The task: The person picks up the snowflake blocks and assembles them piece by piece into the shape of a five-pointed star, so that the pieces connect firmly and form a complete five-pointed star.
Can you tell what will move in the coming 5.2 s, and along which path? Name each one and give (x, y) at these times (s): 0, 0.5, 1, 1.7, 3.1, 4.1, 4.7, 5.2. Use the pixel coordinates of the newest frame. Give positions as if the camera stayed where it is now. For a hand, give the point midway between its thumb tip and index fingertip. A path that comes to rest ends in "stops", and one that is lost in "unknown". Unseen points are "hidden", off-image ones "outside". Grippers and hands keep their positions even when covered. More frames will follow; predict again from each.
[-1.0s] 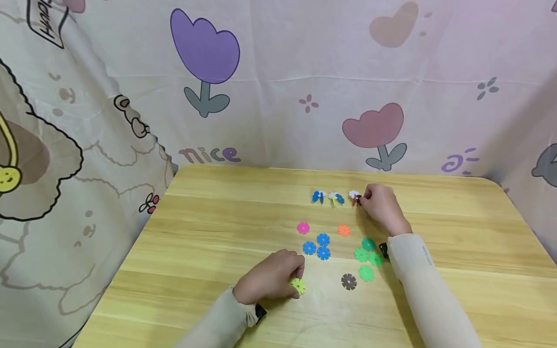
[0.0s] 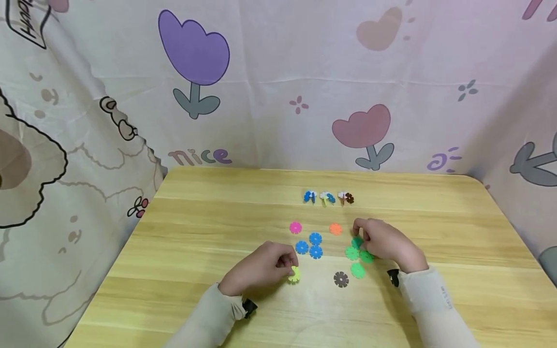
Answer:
yellow snowflake block: (294, 275) (304, 254) (321, 236) (313, 234) (318, 245) (313, 247) stops
dark green snowflake block: (357, 243) (357, 245) (336, 232) (326, 226) (322, 234) (316, 239) (316, 237) (313, 233)
light green snowflake block: (367, 257) (367, 257) (367, 257) (367, 257) hidden (367, 257) (335, 237) (327, 233)
left hand: (289, 273) (297, 256) (314, 237) (307, 234) (315, 240) (307, 243) (308, 240) (305, 237)
right hand: (354, 243) (354, 246) (333, 239) (322, 233) (318, 238) (364, 261) (335, 246) (325, 244)

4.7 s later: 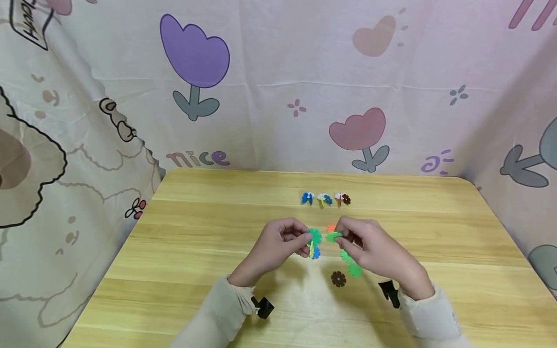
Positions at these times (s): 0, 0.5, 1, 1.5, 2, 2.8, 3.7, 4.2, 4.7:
yellow snowflake block: (312, 247) (311, 245) (312, 242) (316, 238) (316, 238) (318, 240) (298, 219) (294, 215) (292, 216)
dark green snowflake block: (314, 236) (312, 232) (311, 232) (310, 229) (309, 230) (311, 233) (299, 211) (295, 208) (293, 210)
light green snowflake block: (333, 236) (325, 232) (325, 229) (324, 229) (324, 229) (319, 232) (305, 216) (300, 212) (299, 213)
left hand: (307, 239) (304, 236) (304, 235) (305, 233) (305, 231) (307, 234) (295, 207) (288, 203) (286, 206)
right hand: (334, 245) (324, 243) (324, 239) (325, 240) (323, 237) (322, 235) (349, 216) (359, 213) (358, 213)

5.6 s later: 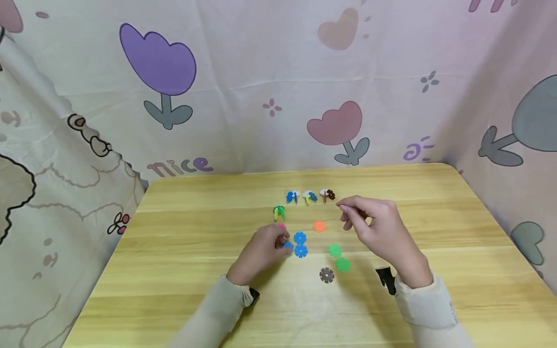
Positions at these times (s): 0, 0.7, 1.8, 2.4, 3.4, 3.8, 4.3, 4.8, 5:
blue snowflake block: (287, 246) (282, 249) (285, 245) (282, 238) (285, 240) (281, 237) (280, 229) (263, 226) (260, 228)
blue snowflake block: (301, 250) (301, 250) (301, 244) (297, 229) (298, 231) (296, 228) (289, 217) (273, 210) (271, 212)
left hand: (283, 250) (282, 254) (287, 241) (281, 234) (285, 235) (282, 232) (276, 227) (263, 226) (262, 226)
right hand: (335, 212) (307, 245) (294, 252) (295, 239) (293, 237) (290, 235) (298, 235) (291, 239) (291, 239)

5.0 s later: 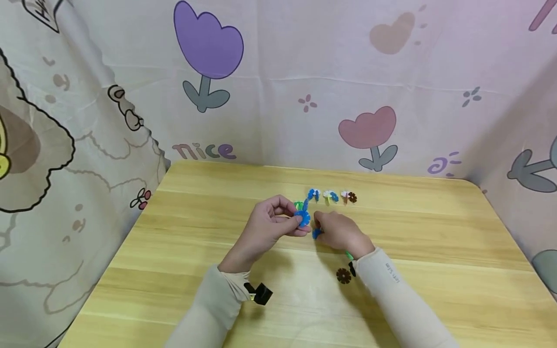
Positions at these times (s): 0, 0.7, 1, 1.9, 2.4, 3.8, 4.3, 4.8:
blue snowflake block: (302, 218) (307, 220) (310, 222) (313, 227) (313, 225) (316, 245) (317, 235) (320, 229)
blue snowflake block: (305, 206) (312, 209) (316, 211) (319, 216) (320, 216) (324, 242) (326, 235) (326, 232)
blue snowflake block: (316, 233) (322, 232) (328, 219) (323, 222) (324, 222) (322, 249) (316, 229) (315, 223)
left hand: (295, 219) (299, 219) (303, 221) (306, 223) (306, 222) (317, 239) (318, 235) (319, 228)
right hand: (313, 236) (319, 238) (323, 226) (319, 227) (320, 229) (338, 227) (338, 231) (338, 226)

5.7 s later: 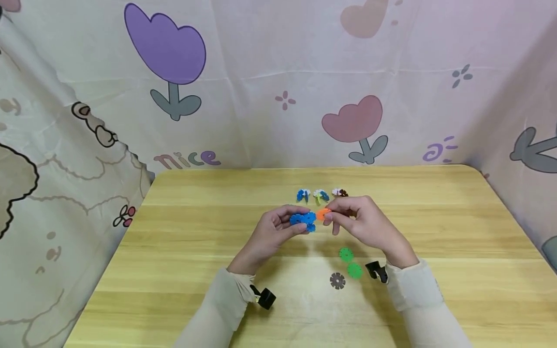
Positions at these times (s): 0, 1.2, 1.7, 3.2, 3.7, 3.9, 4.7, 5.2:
white, red and brown snowflake cluster: (340, 192) (340, 192) (340, 192) (340, 192) (338, 198) (326, 205) (312, 218) (315, 221)
blue snowflake block: (301, 221) (304, 235) (299, 237) (288, 234) stops
blue snowflake block: (309, 218) (312, 235) (308, 237) (296, 236) (296, 238) (297, 235) stops
blue snowflake block: (296, 218) (299, 232) (294, 234) (286, 228) stops
orange snowflake block: (323, 214) (320, 228) (317, 233) (307, 238) (307, 241) (307, 238) stops
left hand: (303, 221) (306, 239) (305, 237) (300, 242) stops
right hand: (321, 220) (318, 236) (314, 241) (344, 196) (343, 199) (332, 211) (317, 231) (312, 221)

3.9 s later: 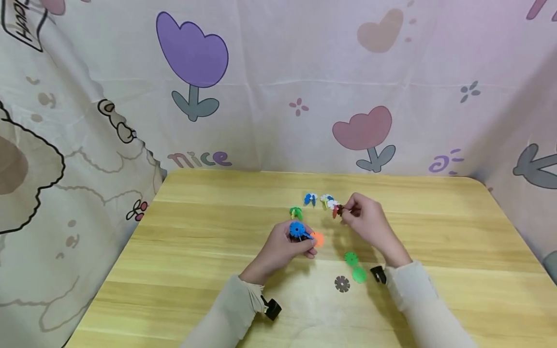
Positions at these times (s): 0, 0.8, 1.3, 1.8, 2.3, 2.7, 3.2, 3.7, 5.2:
white, red and brown snowflake cluster: (335, 208) (322, 219) (325, 222) (326, 223) (330, 225) (330, 228) (322, 218) (326, 223) (323, 232)
blue snowflake block: (298, 234) (296, 232) (297, 233) (298, 233) (301, 235) (302, 237) (297, 234) (300, 238) (302, 247)
blue snowflake block: (306, 235) (303, 233) (305, 234) (306, 235) (309, 236) (310, 239) (306, 233) (308, 238) (308, 249)
blue snowflake block: (297, 229) (294, 227) (295, 227) (297, 227) (299, 229) (300, 231) (295, 229) (298, 234) (299, 244)
left hand: (311, 242) (309, 240) (310, 240) (310, 241) (312, 242) (314, 244) (312, 240) (317, 245) (314, 256)
right hand: (341, 214) (327, 232) (322, 222) (321, 228) (324, 234) (324, 238) (321, 229) (321, 234) (313, 247)

